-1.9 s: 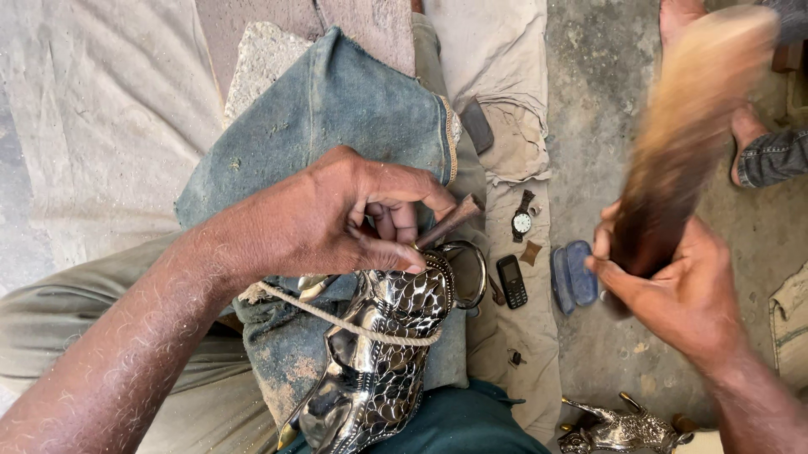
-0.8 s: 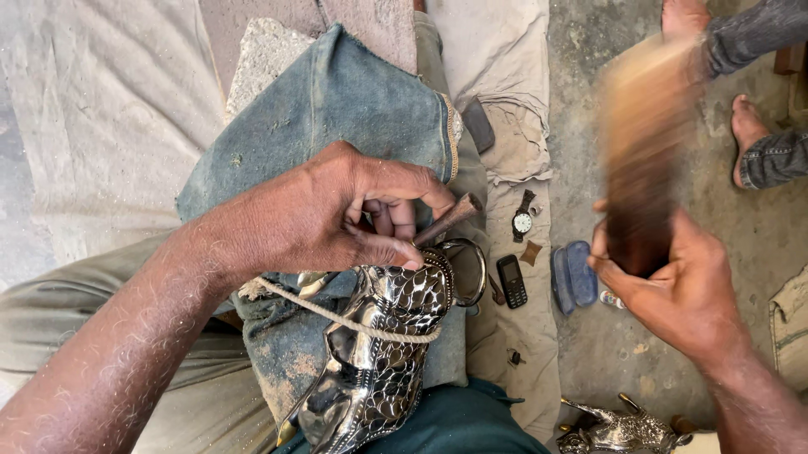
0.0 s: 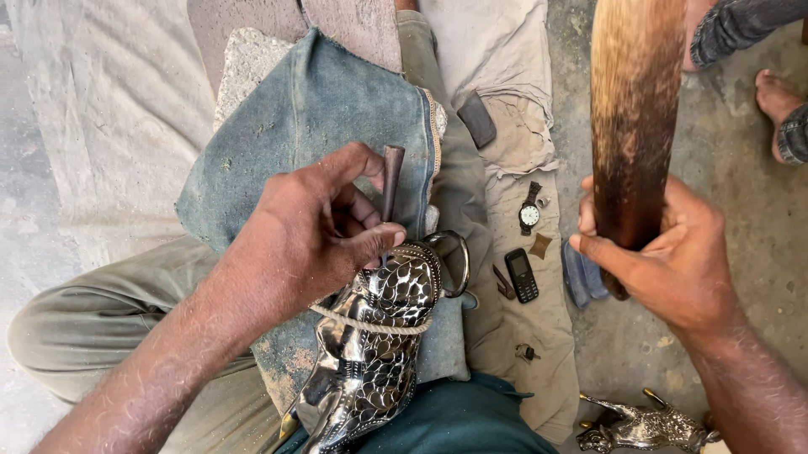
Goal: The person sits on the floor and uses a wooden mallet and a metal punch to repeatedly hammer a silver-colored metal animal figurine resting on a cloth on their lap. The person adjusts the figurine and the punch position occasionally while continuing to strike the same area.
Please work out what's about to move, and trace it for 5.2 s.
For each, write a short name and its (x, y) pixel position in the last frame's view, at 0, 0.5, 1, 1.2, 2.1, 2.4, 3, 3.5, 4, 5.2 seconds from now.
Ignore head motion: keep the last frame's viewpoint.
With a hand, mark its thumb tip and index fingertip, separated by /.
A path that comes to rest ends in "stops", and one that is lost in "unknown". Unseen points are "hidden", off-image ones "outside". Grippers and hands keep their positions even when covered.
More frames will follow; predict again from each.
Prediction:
wooden mallet stick: (634, 132) (512, 144) (489, 158) (487, 151) (478, 151) (569, 125) (512, 119) (573, 130) (501, 136) (563, 153)
metal punch: (389, 195) (402, 198) (398, 198) (400, 201) (400, 200) (399, 202) (402, 201) (406, 202) (413, 210) (412, 208)
left hand: (397, 239)/(388, 196) (403, 247)/(399, 185) (401, 247)/(400, 189) (404, 252)/(404, 196) (405, 248)/(406, 194) (403, 252)/(407, 198) (401, 255)/(408, 196) (407, 253)/(417, 193) (406, 261)/(416, 210) (408, 261)/(420, 203)
right hand: (583, 238)/(593, 189) (576, 204)/(564, 155) (549, 213)/(534, 179) (550, 211)/(540, 172) (539, 213)/(525, 171) (552, 208)/(550, 176) (545, 211)/(534, 169) (542, 211)/(531, 170) (537, 223)/(531, 185) (589, 239)/(583, 207)

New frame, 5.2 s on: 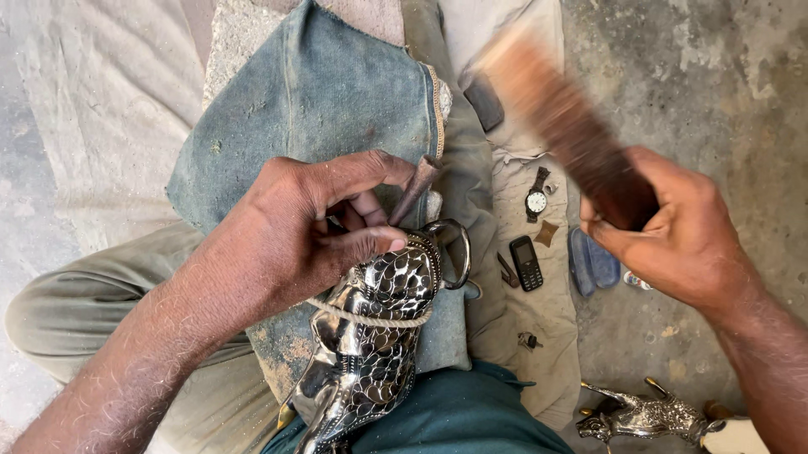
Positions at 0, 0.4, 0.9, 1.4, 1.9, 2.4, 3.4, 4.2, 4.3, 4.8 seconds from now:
wooden mallet stick: (574, 136) (631, 110) (558, 168) (631, 109) (691, 121) (694, 120) (551, 148) (567, 122) (595, 108) (649, 129)
metal punch: (412, 194) (412, 195) (414, 196) (416, 194) (415, 192) (416, 200) (410, 178) stops
left hand: (407, 250)/(421, 189) (405, 252)/(415, 195) (407, 249)/(422, 189) (408, 252)/(425, 191) (400, 245)/(421, 185) (407, 250)/(413, 200) (408, 229)/(415, 167) (407, 235)/(414, 185) (406, 238)/(414, 188) (408, 231)/(422, 170)
right hand: (598, 228)/(593, 194) (599, 219)/(595, 172) (600, 219)/(596, 178) (610, 219)/(612, 178) (615, 218)/(616, 172) (609, 221)/(624, 174) (576, 234)/(582, 165) (591, 216)/(587, 150) (594, 225)/(587, 160) (593, 207)/(594, 134)

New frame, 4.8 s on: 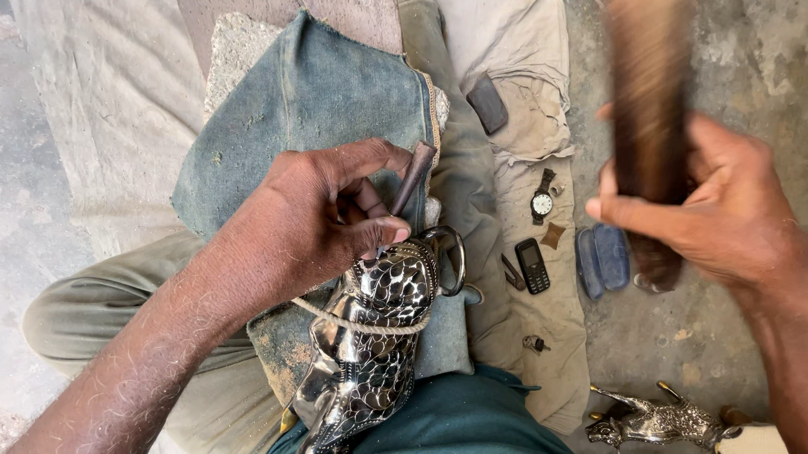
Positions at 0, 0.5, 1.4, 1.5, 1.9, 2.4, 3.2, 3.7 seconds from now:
wooden mallet stick: (650, 132) (628, 129) (578, 135) (656, 137) (632, 119) (556, 134) (594, 113) (548, 159)
metal punch: (408, 185) (410, 185) (403, 172) (402, 166) (390, 182) (405, 183) (415, 188) (404, 183)
left hand: (406, 238)/(419, 178) (405, 243)/(411, 187) (402, 220)/(410, 164) (401, 222)/(407, 167) (396, 226)/(392, 177) (405, 234)/(409, 172) (407, 240)/(417, 181) (402, 234)/(398, 190)
right hand: (595, 212)/(595, 138) (583, 220)/(574, 147) (584, 232)/(585, 167) (586, 216)/(597, 157) (585, 190)/(597, 134) (598, 223)/(594, 160) (594, 212)/(602, 154) (598, 204)/(595, 136)

